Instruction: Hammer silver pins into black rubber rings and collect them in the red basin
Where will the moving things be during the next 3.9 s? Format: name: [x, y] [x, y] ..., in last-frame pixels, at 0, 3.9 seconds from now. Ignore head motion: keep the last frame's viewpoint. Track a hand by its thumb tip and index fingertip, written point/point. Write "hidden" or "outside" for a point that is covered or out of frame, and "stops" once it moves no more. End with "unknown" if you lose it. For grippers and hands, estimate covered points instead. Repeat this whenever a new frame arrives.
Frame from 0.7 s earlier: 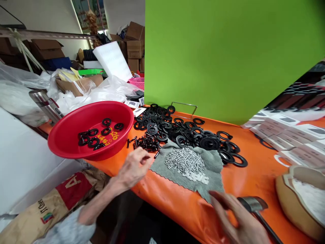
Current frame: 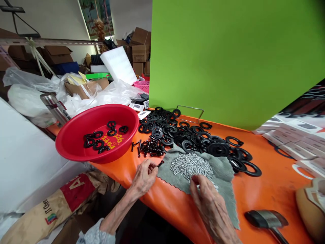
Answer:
left hand: [156, 167]/[158, 170] [195, 234]/[190, 201]

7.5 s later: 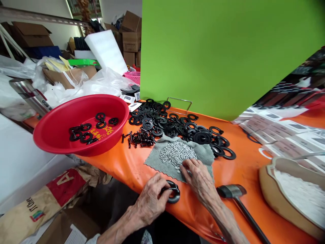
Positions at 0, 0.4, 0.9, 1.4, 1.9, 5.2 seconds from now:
black rubber ring: [172, 192] [168, 189] [167, 189] [163, 191] [162, 200] [167, 188]
left hand: [169, 190]/[172, 192] [167, 186]/[165, 190] [168, 185]/[165, 189] [164, 187]/[161, 191] [162, 196]/[160, 199] [170, 191]/[172, 194]
right hand: [182, 164]/[183, 169] [185, 171]/[187, 177] [182, 179]/[180, 178] [183, 184]/[179, 188] [184, 189]/[184, 193] unknown

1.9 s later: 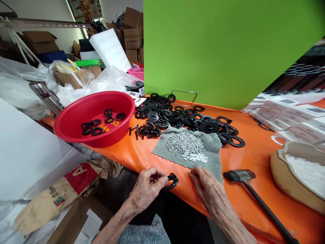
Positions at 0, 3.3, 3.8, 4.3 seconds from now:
black-handled hammer: [244, 182] hidden hidden [236, 176]
black rubber ring: [170, 182] [175, 173] [175, 174] [170, 174]
left hand: [170, 178]/[168, 182] [178, 176]/[180, 178] [177, 177]/[179, 178] [174, 181]/[175, 168]

